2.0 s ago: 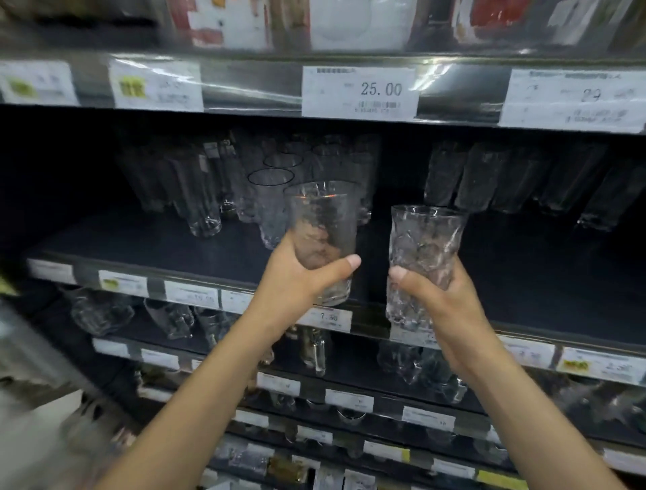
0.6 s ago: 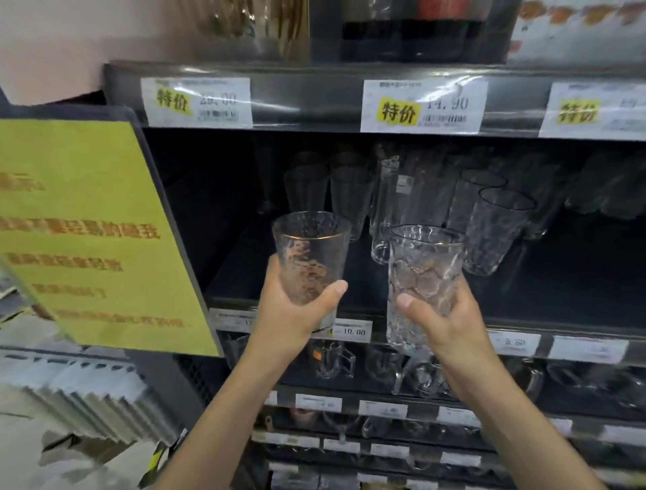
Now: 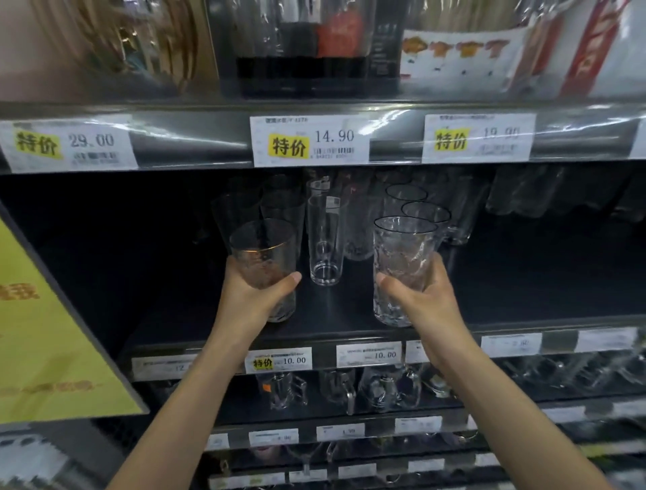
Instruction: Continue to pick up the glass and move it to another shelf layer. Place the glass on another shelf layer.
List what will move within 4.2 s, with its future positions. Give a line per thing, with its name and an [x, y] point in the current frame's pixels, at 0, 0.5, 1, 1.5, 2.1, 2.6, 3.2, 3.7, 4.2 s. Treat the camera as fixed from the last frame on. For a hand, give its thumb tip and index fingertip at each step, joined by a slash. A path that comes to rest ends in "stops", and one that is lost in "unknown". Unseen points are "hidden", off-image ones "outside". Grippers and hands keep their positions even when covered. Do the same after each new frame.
gold-rimmed tapered tumbler: [266, 269] [273, 272] [273, 272] [275, 270] [276, 267] [278, 260] [280, 253] [281, 249] [279, 246]
dimpled glass tumbler: [402, 270] [405, 273] [395, 277] [376, 269] [379, 267] [389, 271] [373, 255] [370, 247] [372, 244]
left hand: [298, 275]/[272, 248] [299, 283]/[286, 272] [310, 290]/[272, 260] [301, 287]/[280, 256] [302, 281]/[286, 261] [303, 282]/[279, 256] [302, 277]/[280, 251] [309, 273]/[283, 248] [306, 271]/[275, 247]
right hand: [373, 275]/[397, 249] [379, 283]/[402, 251] [373, 293]/[392, 260] [354, 281]/[375, 250] [356, 275]/[383, 245] [366, 277]/[390, 253] [351, 262]/[386, 246] [348, 256]/[375, 247] [346, 254]/[376, 243]

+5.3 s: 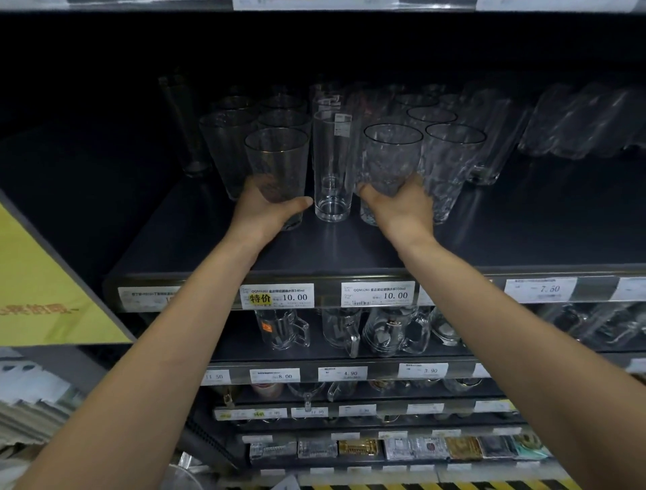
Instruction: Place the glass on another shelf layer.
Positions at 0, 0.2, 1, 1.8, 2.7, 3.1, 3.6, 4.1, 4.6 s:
dimpled glass tumbler: [389, 173] [389, 173] [505, 208] [495, 161] [487, 153] [484, 152] [486, 151] [496, 150] [496, 150]
left hand: [310, 200]/[283, 182] [309, 201]/[283, 183] [310, 200]/[297, 183] [309, 205]/[297, 189] [307, 204]/[279, 181] [307, 204]/[278, 182] [316, 204]/[281, 183] [299, 209]/[274, 205] [474, 237]/[478, 241]
right hand: [363, 180]/[397, 179] [361, 180]/[396, 180] [461, 225]/[483, 208] [459, 167]/[497, 155] [457, 163]/[483, 150] [454, 159]/[479, 151] [452, 160]/[479, 151] [464, 179]/[483, 162] outside/[641, 247]

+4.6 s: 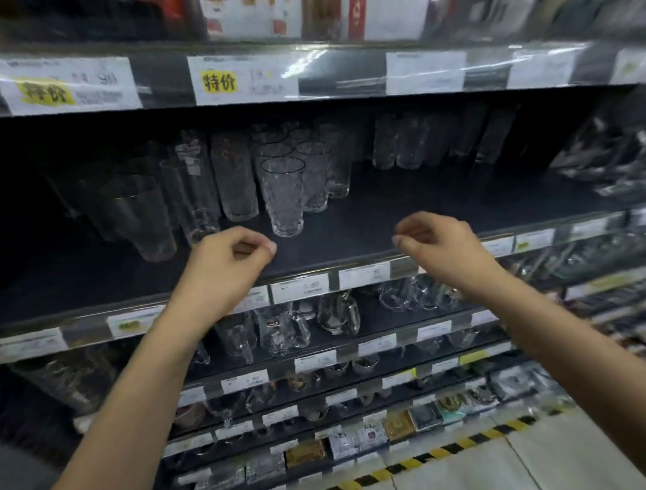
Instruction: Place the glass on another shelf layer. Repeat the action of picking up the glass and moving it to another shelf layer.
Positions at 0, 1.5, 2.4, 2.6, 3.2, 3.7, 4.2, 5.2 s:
gold-rimmed tapered tumbler: [436, 138] [453, 136] [441, 135] [447, 136] [469, 147] [396, 186] [261, 245] [71, 252]
straight clear faceted glass: [495, 135] [502, 135] [495, 137] [496, 139] [513, 147] [454, 176] [372, 212] [368, 193]
left hand: [273, 245]/[275, 248] [463, 153]/[438, 151] [449, 149]/[418, 143] [455, 152]/[426, 145] [481, 168]/[461, 151] [418, 208]/[389, 187] [280, 235]/[252, 237] [115, 243]/[65, 235]
right hand: [394, 238]/[394, 234] [496, 152]/[506, 147] [482, 145]/[491, 137] [483, 147]/[491, 140] [498, 158]/[504, 151] [443, 197]/[433, 178] [346, 227]/[356, 209] [346, 206]/[364, 191]

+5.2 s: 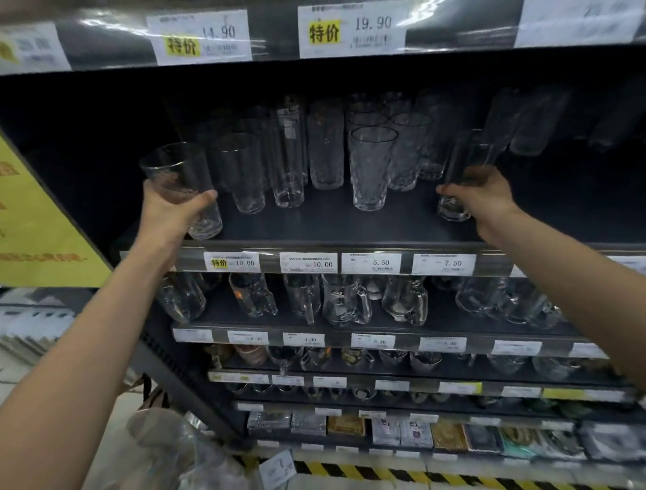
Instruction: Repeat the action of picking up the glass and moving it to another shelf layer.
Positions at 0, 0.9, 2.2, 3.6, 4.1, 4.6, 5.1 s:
gold-rimmed tapered tumbler: [186, 191] [188, 180] [187, 169] stops
straight clear faceted glass: [466, 175] [450, 160] [445, 157] [443, 157] [446, 152] stops
left hand: [217, 189]/[184, 178] [220, 185]/[212, 168] [219, 175]/[216, 160] [198, 199]/[185, 207] [364, 205]/[367, 207] [601, 173]/[586, 166] [590, 151]/[561, 141]
right hand: [436, 186]/[461, 172] [428, 171]/[463, 164] [419, 165]/[451, 159] [416, 178]/[454, 174] [491, 210]/[500, 198] outside outside

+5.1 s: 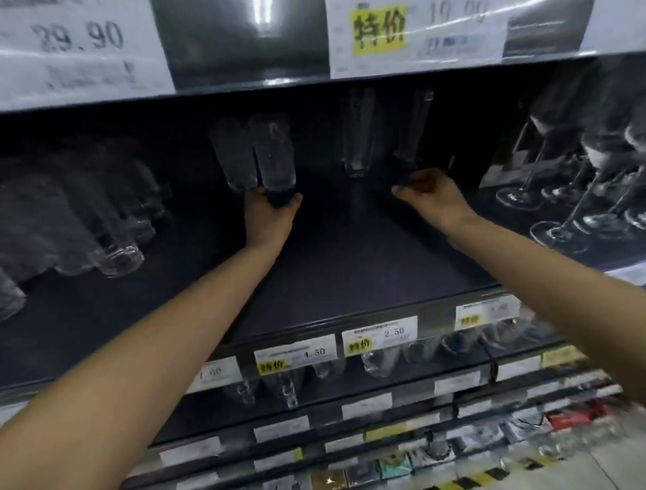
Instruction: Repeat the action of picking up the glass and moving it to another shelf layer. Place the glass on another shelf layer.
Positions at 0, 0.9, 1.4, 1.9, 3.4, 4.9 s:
bark-textured glass: [274, 153] [277, 144] [289, 158] [205, 224] hidden hidden
tall glass with red sticker: [357, 131] [363, 128] [363, 142] [308, 204] outside outside
left hand: [300, 192]/[278, 181] [305, 155]/[265, 154] [318, 177]/[273, 157] [248, 254]/[230, 238] outside unknown
right hand: [389, 186]/[408, 176] [338, 146]/[367, 137] [340, 171]/[352, 158] [288, 252]/[292, 208] outside outside

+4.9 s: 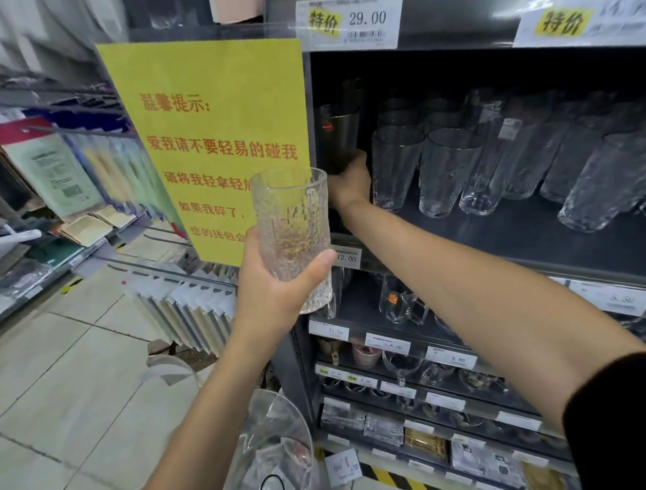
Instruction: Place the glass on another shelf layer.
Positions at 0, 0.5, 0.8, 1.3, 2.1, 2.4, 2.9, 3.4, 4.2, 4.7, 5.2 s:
bark-textured glass: [294, 240] [299, 232] [299, 235] [304, 234] [316, 232] [317, 241] [329, 256] [467, 261] outside outside outside
tall glass with red sticker: [338, 147] [344, 133] [348, 131] [347, 129] [347, 130] [347, 136] [347, 136] [347, 136] [347, 136] hidden hidden
left hand: [339, 252]/[290, 215] [339, 246]/[293, 207] [343, 251]/[286, 214] [350, 246]/[292, 214] [361, 243]/[307, 208] [365, 251]/[316, 223] [380, 271]/[336, 232] [515, 273]/[475, 228] outside outside outside
right hand: [311, 174]/[344, 156] [319, 157]/[363, 145] [331, 160]/[369, 149] [326, 159]/[364, 149] [328, 166]/[368, 150] [319, 174]/[364, 165] [333, 195]/[336, 190] [483, 238]/[480, 232] outside outside outside

